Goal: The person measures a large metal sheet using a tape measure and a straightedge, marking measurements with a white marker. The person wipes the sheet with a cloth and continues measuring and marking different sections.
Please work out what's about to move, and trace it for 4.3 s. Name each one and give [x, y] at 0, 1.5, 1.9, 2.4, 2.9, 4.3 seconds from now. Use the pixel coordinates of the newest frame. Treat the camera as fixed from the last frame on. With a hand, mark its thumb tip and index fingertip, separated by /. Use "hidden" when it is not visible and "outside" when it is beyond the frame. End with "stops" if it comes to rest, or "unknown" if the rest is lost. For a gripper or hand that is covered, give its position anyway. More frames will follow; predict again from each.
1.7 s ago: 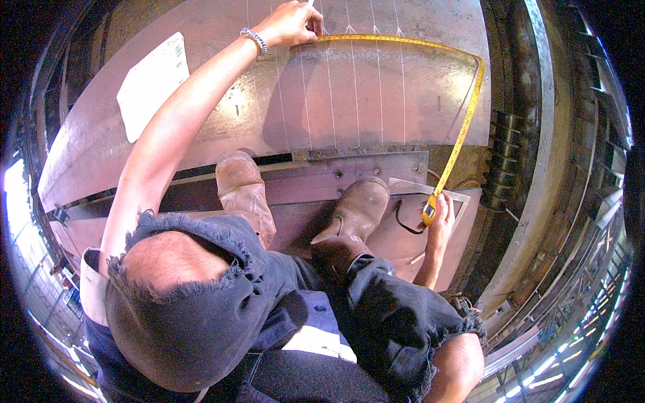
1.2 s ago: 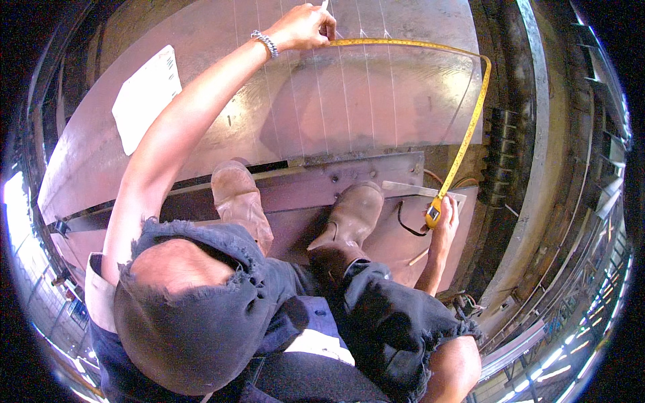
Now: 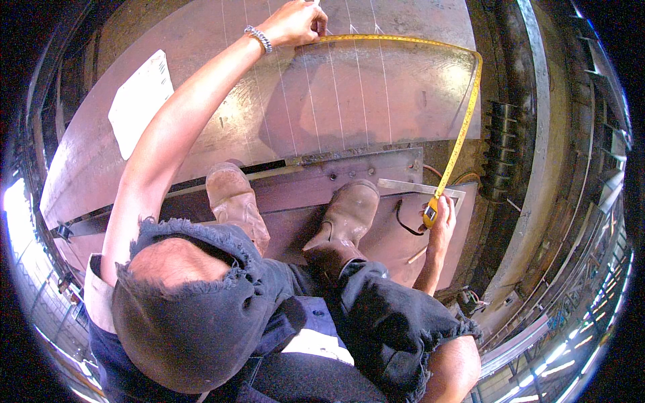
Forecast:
yellow tape measure: [430, 213] [434, 210] [433, 205] [437, 196] [437, 194] [428, 198]
cigarette: [316, 2] outside outside outside outside [342, 4]
left hand: [313, 36]/[318, 30] [333, 32]/[338, 29] [337, 36]/[341, 29] [336, 34]/[340, 30] [335, 36]/[338, 30] [341, 37]/[342, 31]
right hand: [443, 198]/[436, 196] [443, 201]/[437, 197] [432, 197]/[444, 196] [430, 187]/[447, 190] [429, 185]/[448, 191] [446, 194]/[450, 203]

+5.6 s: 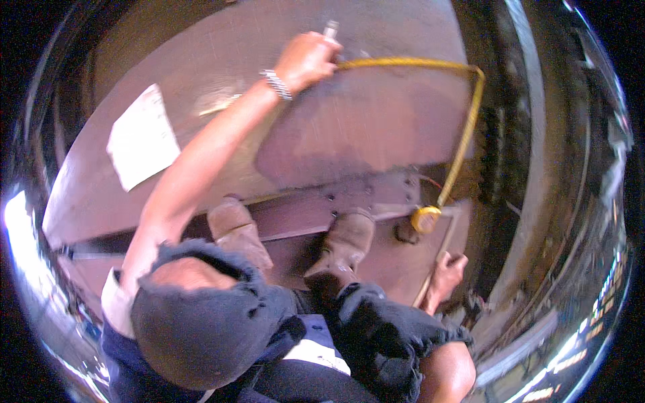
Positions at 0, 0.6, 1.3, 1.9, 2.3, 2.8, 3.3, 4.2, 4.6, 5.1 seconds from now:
cigarette: [331, 31] [374, 32] [374, 37] [348, 36] [343, 36] [340, 35] [337, 34] [336, 34] [330, 34] [328, 35]
small white chalk marker: hidden hidden hidden [457, 111] [438, 114] [436, 109] [433, 111] [429, 113] [450, 89] [458, 75]
left hand: [340, 66]/[338, 61] [366, 58]/[364, 56] [369, 50]/[365, 55] [342, 61]/[344, 58] [339, 62]/[341, 61] stops
right hand: [450, 256]/[456, 260] [472, 229]/[476, 219] [479, 258]/[480, 252] [457, 117]/[457, 120] [438, 116]/[437, 121] [436, 112]/[436, 115] [434, 114]/[432, 119] [430, 117]/[429, 120] [450, 95]/[453, 97] [460, 80]/[465, 80]

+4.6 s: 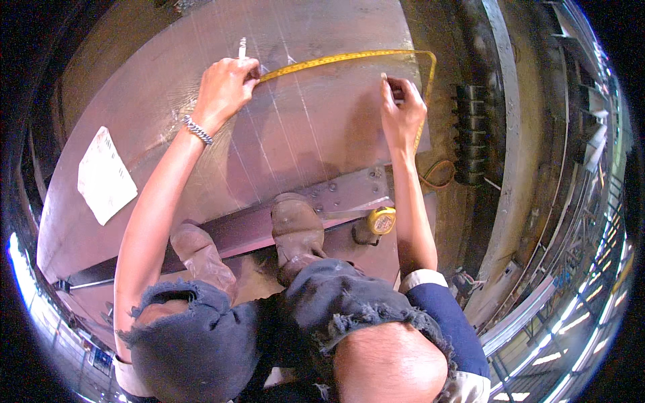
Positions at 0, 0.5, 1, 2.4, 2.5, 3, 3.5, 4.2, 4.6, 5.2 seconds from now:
small white chalk marker: [384, 76] [394, 57] [394, 56] [395, 57] [394, 57] [412, 55] [431, 52] hidden hidden hidden
right hand: [385, 82]/[389, 83] [397, 62]/[402, 61] [395, 62]/[401, 59] [397, 58]/[402, 55] [397, 57]/[401, 53] [407, 62]/[408, 60] [420, 52]/[426, 46] [401, 53]/[404, 46] [401, 49]/[405, 40] [401, 49]/[404, 40]

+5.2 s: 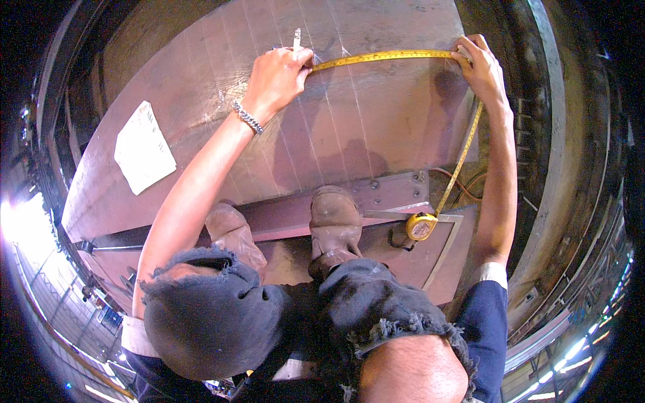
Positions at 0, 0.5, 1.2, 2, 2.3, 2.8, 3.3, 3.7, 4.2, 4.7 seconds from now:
cigarette: [297, 40] [289, 41] [287, 42] [335, 15] outside [401, 9] stops
left hand: [307, 68]/[304, 65] [305, 72]/[303, 66] [306, 70]/[304, 65] [352, 66]/[349, 59] [402, 45]/[398, 37] [404, 50]/[403, 45] stops
right hand: [455, 52]/[458, 43] [453, 52]/[456, 43] [456, 54]/[456, 43] [400, 223]/[431, 224] stops

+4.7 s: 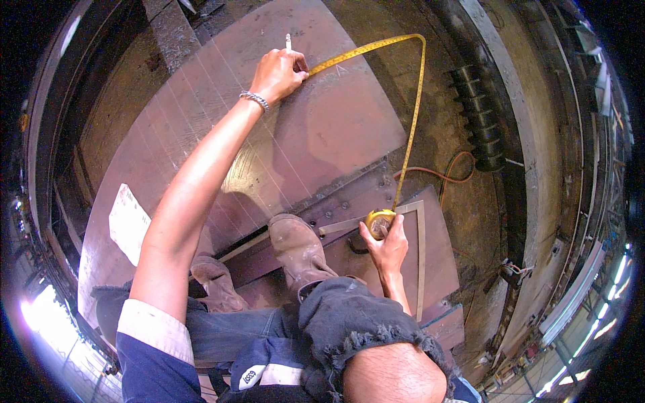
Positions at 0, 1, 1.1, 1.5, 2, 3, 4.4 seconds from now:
yellow tape measure: [380, 225] [381, 224] [380, 224] [380, 224] [380, 223] [381, 222] [407, 256]
cigarette: [288, 42] [288, 47] [288, 45] [287, 45] [289, 46] [292, 48] [81, 71]
left hand: [305, 73]/[302, 68] [305, 73]/[303, 71] [305, 73]/[303, 70] [305, 72]/[304, 69] [306, 73]/[304, 69] [307, 75]/[304, 71] [112, 93]/[109, 88]
right hand: [362, 225]/[391, 218] [363, 224]/[392, 219] [363, 224]/[392, 218] [363, 224]/[391, 218] [363, 224]/[392, 217] [363, 219]/[398, 208] [404, 280]/[411, 263]

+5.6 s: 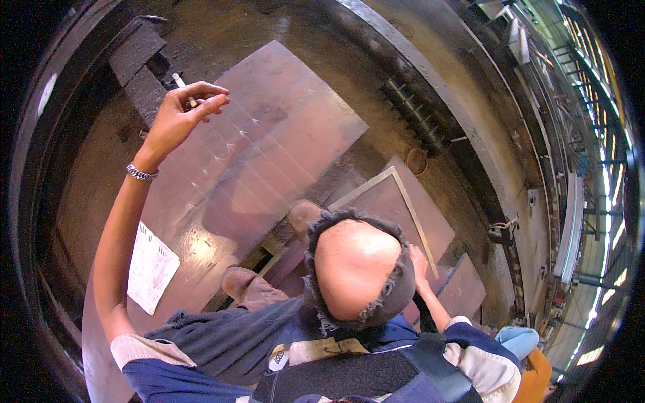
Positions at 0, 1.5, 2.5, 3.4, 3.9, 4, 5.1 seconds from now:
L-shaped steel square: [414, 215] [417, 184] [330, 94] [275, 124] [299, 97] [297, 95] [294, 92]
cigarette: [182, 86] [290, 357] [254, 48] [154, 92] [175, 76] [176, 75] [188, 77]
left hand: [221, 96]/[226, 96] outside/[346, 201] [319, 128]/[312, 42] [187, 107]/[179, 90] [199, 86]/[192, 85] [200, 85]/[192, 85] [212, 86]/[207, 84]
right hand: [398, 251]/[409, 251] [440, 212]/[446, 209] [360, 134]/[357, 139] [346, 186]/[347, 190] [353, 148]/[354, 154] [351, 147]/[352, 152] [353, 142]/[365, 148]

